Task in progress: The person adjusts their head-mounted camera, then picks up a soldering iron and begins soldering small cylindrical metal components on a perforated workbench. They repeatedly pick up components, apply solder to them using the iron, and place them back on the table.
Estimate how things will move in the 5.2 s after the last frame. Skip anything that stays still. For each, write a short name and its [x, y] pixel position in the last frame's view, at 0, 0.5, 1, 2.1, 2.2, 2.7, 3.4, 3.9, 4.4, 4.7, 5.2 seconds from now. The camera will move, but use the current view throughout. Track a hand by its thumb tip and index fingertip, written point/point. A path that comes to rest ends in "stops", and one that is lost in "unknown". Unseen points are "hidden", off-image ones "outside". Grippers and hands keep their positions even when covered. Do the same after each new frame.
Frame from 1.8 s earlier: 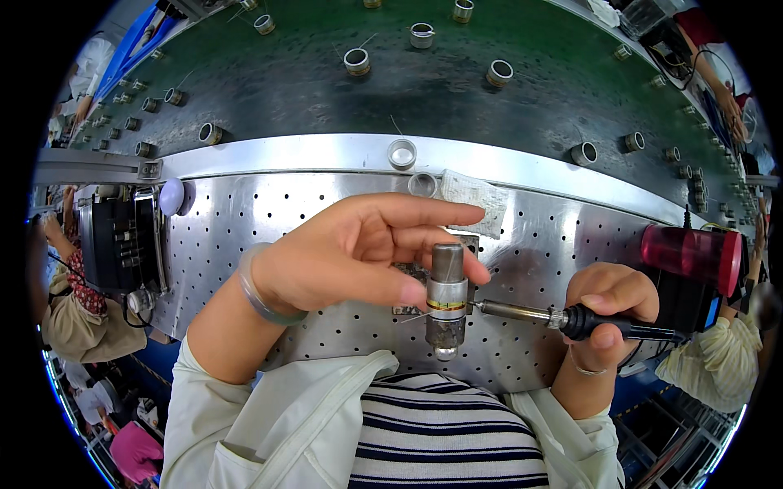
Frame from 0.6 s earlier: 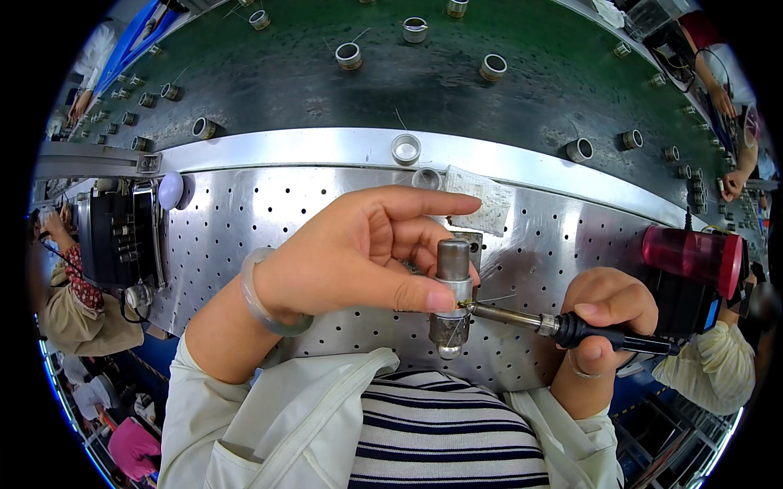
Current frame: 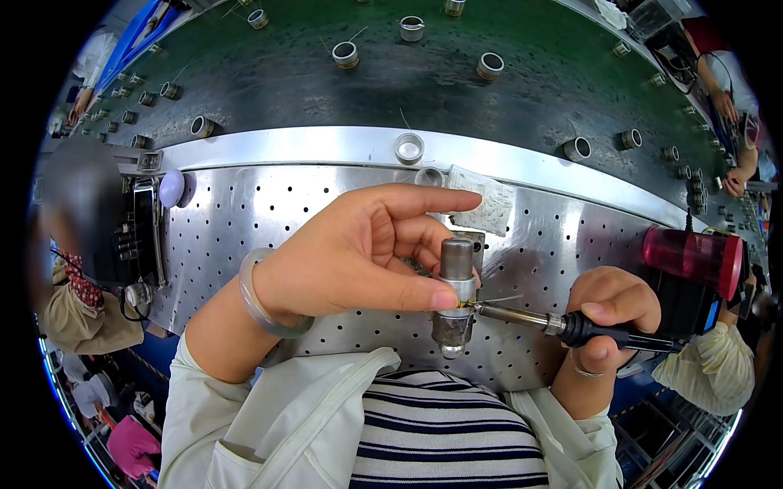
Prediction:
black-handled soldering iron: [577, 329] [601, 314] [605, 298] [617, 309] [617, 313] [612, 296] [606, 302] [591, 322] stops
small metal cylindrical coil: [458, 296] [456, 266] [185, 62] [185, 73] stops
small metal cylindrical coil: [411, 28] [411, 28] [411, 28] [363, 26] [291, 34] [233, 52] stops
small metal cylindrical coil: [489, 66] [489, 66] [489, 66] [489, 66] [489, 66] [464, 51] [466, 264] [466, 297] [474, 296] stops
left hand: [444, 304]/[469, 204] [445, 269]/[471, 181] [204, 66]/[195, 54] [366, 38]/[369, 24] [301, 46]/[300, 32] [465, 73]/[476, 37] [443, 272]/[487, 213] [450, 296]/[477, 232] [457, 314]/[466, 293] [461, 319]/[463, 301] [460, 319]/[462, 301]
right hand: [572, 355]/[589, 312] [626, 334]/[619, 294] [631, 306]/[621, 277] [640, 309]/[628, 285] [639, 318]/[627, 294] [634, 302]/[625, 281] [634, 309]/[618, 284] [602, 332]/[603, 301] [591, 336]/[599, 302] stops

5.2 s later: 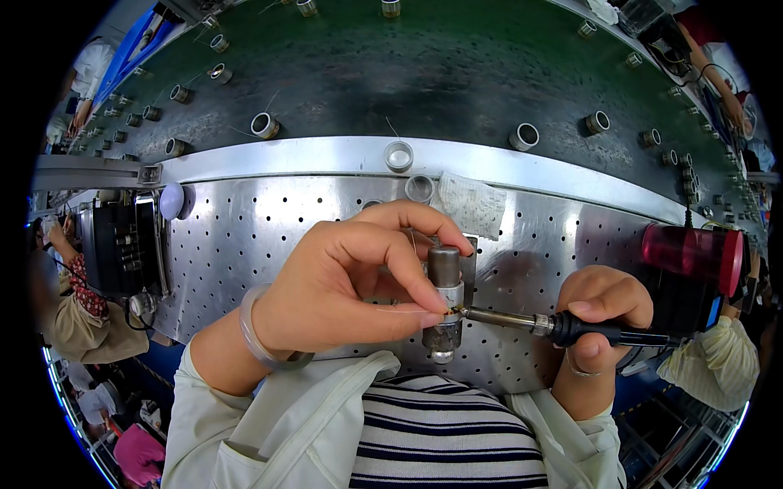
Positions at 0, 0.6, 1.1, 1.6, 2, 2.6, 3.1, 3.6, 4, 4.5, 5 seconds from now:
black-handled soldering iron: [565, 328] [563, 328] [585, 317] [580, 318] [576, 320] [588, 325] [592, 321] [613, 304] [615, 293] [621, 269] [622, 284]
small metal cylindrical coil: [447, 303] [447, 304] [450, 302] [454, 301] [456, 301] [463, 302] [470, 301] [218, 47] [245, 58] stops
small metal cylindrical coil: [524, 137] [524, 137] [524, 137] [524, 137] [524, 137] [524, 137] [524, 137] [524, 137] [524, 137] [489, 112] [261, 59]
left hand: [432, 326]/[431, 309] [442, 313]/[476, 217] [436, 313]/[476, 217] [446, 309]/[470, 212] [446, 307]/[469, 209] [456, 311]/[472, 209] [467, 308]/[483, 208] [254, 54]/[247, 28] [310, 49]/[303, 9] [478, 127]/[490, 116] [401, 174]/[427, 127]
right hand: [564, 345]/[580, 308] [560, 345]/[578, 309] [604, 333]/[605, 293] [593, 332]/[596, 293] [580, 338]/[591, 300] [590, 347]/[599, 308] [605, 334]/[610, 297] [639, 309]/[626, 288] [635, 290]/[624, 275] [645, 263]/[631, 259] [649, 281]/[634, 272]

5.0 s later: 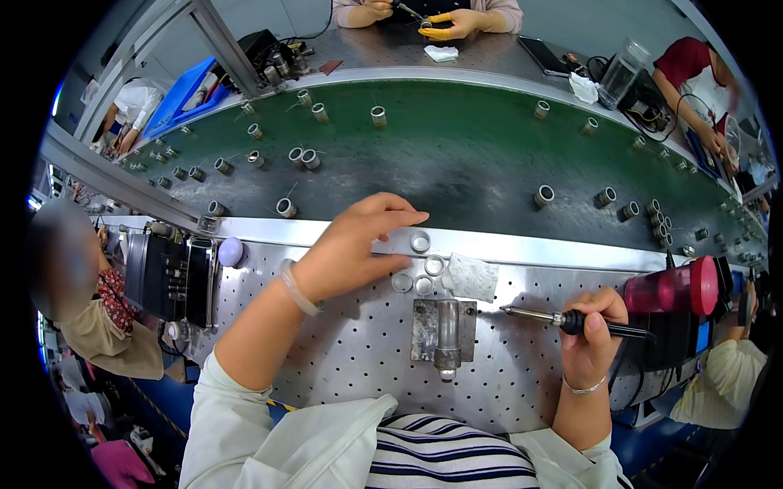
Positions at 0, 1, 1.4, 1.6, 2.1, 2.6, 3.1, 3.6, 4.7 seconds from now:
black-handled soldering iron: [571, 322] [562, 333] [547, 351] [545, 351] [546, 351] [549, 355] [549, 355] [568, 349] [559, 352]
small metal cylindrical coil: [420, 242] [449, 336] [453, 337] [454, 334] [459, 336] [462, 335] [462, 329] [464, 334] [470, 335]
left hand: [406, 254]/[424, 221] [435, 340]/[469, 272] [446, 337]/[463, 291] [445, 344]/[455, 313] [446, 348]/[448, 338] [453, 351]/[448, 338] [446, 332]/[465, 295] [455, 338]/[477, 279] [459, 344]/[482, 283]
right hand: [592, 315]/[583, 312] [578, 331]/[573, 320] [558, 352]/[559, 334] [555, 354]/[557, 336] [553, 358]/[557, 337] [550, 367]/[559, 338] [549, 367]/[559, 339] [573, 355]/[577, 333] [561, 363]/[569, 334]

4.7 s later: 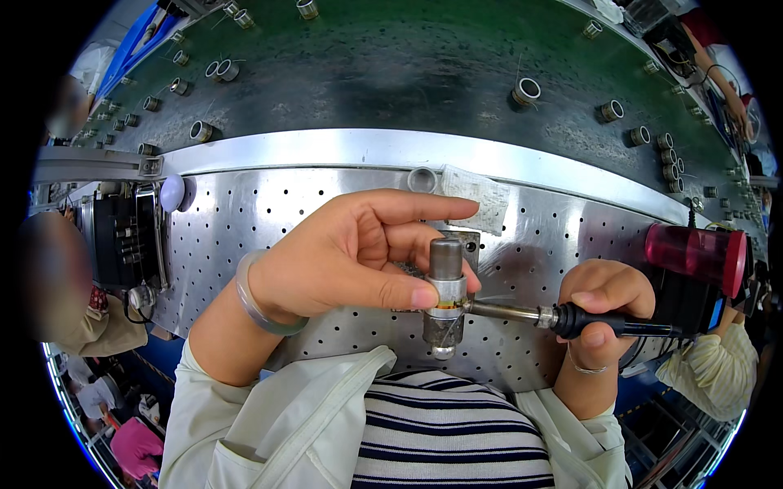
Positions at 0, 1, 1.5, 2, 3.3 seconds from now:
black-handled soldering iron: [569, 320] [571, 326] [602, 309] [608, 306] [581, 326]
small metal cylindrical coil: [445, 297] [456, 299] [414, 200] hidden [236, 50]
small metal cylindrical coil: [526, 92] [526, 92] [526, 92] [526, 92] [472, 308]
left hand: [429, 304]/[466, 208] [447, 310]/[471, 207] [428, 215]/[451, 121] [325, 56]/[318, 12] [445, 306]/[473, 246]
right hand: [571, 337]/[584, 297] [569, 348]/[587, 307] [632, 324]/[618, 293] [632, 311]/[621, 288] [591, 333]/[595, 303]

